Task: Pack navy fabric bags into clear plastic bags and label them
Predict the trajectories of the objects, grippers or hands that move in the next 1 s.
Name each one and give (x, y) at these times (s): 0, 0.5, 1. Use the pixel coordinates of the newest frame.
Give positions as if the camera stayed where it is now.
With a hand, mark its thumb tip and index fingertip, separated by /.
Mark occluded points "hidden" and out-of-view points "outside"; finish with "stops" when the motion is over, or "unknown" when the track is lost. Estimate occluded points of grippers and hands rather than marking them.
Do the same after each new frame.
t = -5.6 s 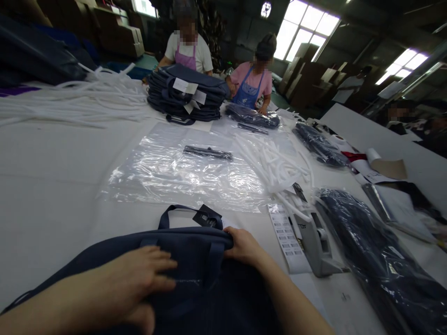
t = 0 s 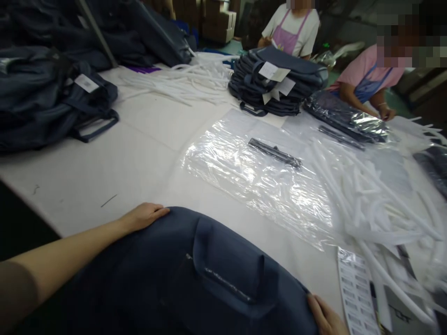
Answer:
navy fabric bag: (196, 284) (196, 278) (210, 282)
right hand: (306, 292)/(299, 302) (306, 279)/(299, 297) (304, 284)/(298, 290)

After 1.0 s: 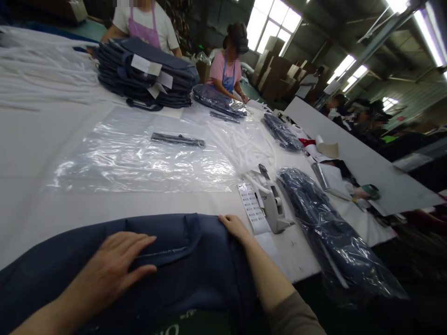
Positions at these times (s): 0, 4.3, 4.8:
navy fabric bag: (143, 272) (124, 302) (134, 291)
right hand: (220, 217)/(221, 224) (252, 300)/(238, 299) (246, 317)/(228, 328)

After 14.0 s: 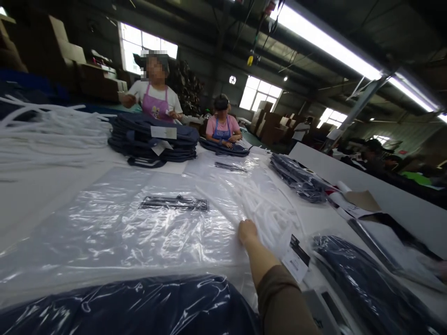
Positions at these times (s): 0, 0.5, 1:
long white foam strip: (227, 213) outside hidden
right hand: (235, 222)/(238, 220) (324, 211)/(315, 200) unknown

